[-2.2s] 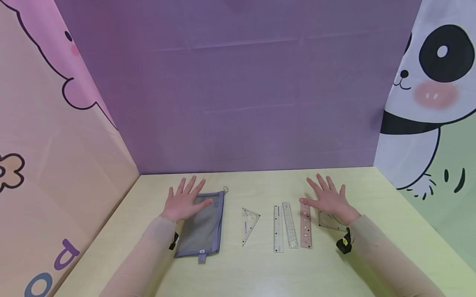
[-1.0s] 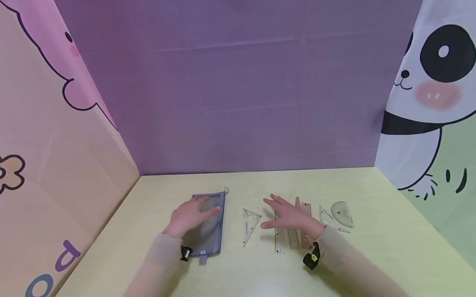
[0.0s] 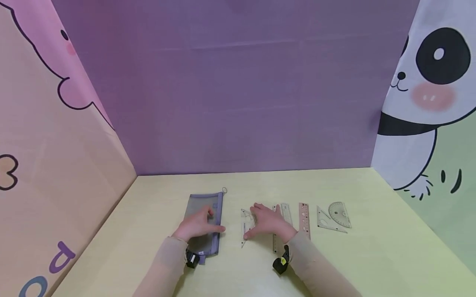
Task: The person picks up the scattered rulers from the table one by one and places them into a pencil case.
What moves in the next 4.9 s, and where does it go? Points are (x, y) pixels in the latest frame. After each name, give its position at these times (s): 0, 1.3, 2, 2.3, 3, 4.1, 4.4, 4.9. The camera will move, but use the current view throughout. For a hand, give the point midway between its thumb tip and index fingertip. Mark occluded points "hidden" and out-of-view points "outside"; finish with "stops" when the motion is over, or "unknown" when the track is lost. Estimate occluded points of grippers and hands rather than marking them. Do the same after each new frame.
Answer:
clear triangle ruler: (246, 223) (252, 222) (252, 222) (252, 221) (253, 219) (257, 219) (259, 215) (263, 213)
right hand: (241, 219) (247, 222) (247, 224) (247, 223) (248, 218) (249, 217) (250, 209) (254, 203)

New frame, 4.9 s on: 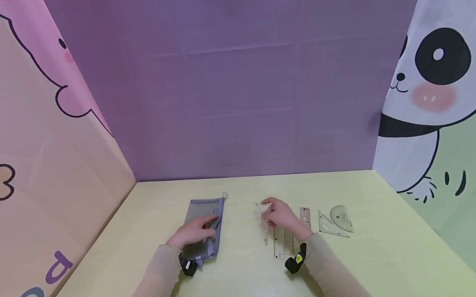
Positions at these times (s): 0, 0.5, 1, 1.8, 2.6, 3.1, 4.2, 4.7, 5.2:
clear triangle ruler: (263, 218) (263, 215) (264, 213) (264, 214) (257, 217) (247, 216) (223, 218) (214, 219) hidden
right hand: (254, 208) (257, 202) (258, 201) (258, 201) (252, 205) (243, 204) (223, 208) (215, 209) (209, 214)

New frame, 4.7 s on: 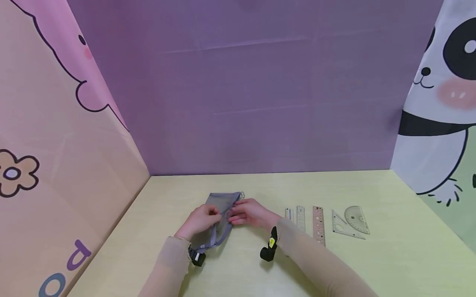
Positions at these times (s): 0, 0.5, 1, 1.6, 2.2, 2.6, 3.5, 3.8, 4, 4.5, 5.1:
clear straight ruler: (289, 214) (289, 214) (289, 214) (289, 214) (289, 214) (289, 214) (291, 231) (291, 232) (290, 231) (291, 229) (291, 221)
right hand: (226, 205) (220, 210) (219, 212) (232, 203) (271, 203) (281, 212) (277, 220) (277, 221) (277, 218) (279, 213) (281, 200)

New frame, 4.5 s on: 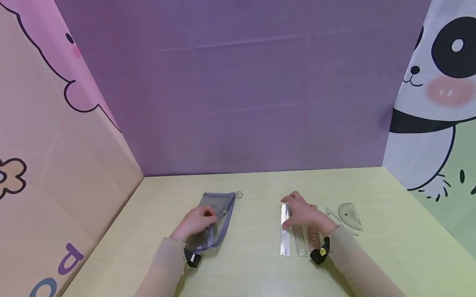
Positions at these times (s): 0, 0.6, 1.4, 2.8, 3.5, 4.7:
clear straight ruler: (285, 229) (285, 220) (284, 213) (281, 211) (274, 213) (252, 218)
right hand: (274, 212) (275, 199) (276, 194) (275, 194) (268, 195) (247, 201)

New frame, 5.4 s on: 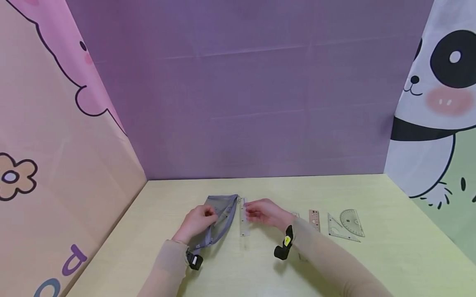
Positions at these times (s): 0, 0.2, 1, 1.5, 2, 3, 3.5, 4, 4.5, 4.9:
clear straight ruler: (244, 217) (242, 217) (227, 218) (221, 221) hidden hidden hidden hidden hidden hidden
clear wavy-edged ruler: (297, 215) (297, 215) (297, 215) (297, 215) (297, 215) (297, 215) (297, 215) (297, 215) (302, 234) (301, 231)
right hand: (238, 205) (235, 206) (226, 205) (221, 208) (219, 211) (254, 200) (284, 207) (289, 222) (288, 225) (286, 225)

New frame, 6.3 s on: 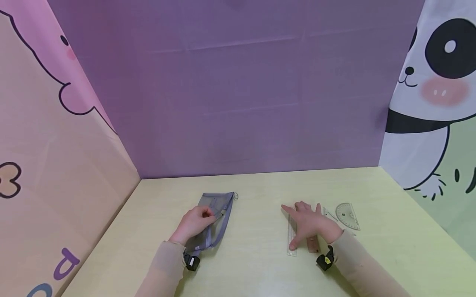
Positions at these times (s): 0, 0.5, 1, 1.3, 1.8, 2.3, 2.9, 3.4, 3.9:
clear wavy-edged ruler: (292, 231) (292, 230) (292, 230) (291, 228) (291, 228) (291, 227) (291, 220) (291, 222) (289, 225)
right hand: (279, 224) (276, 223) (276, 217) (276, 213) (283, 218) (282, 218) (279, 208) (276, 211) (280, 206)

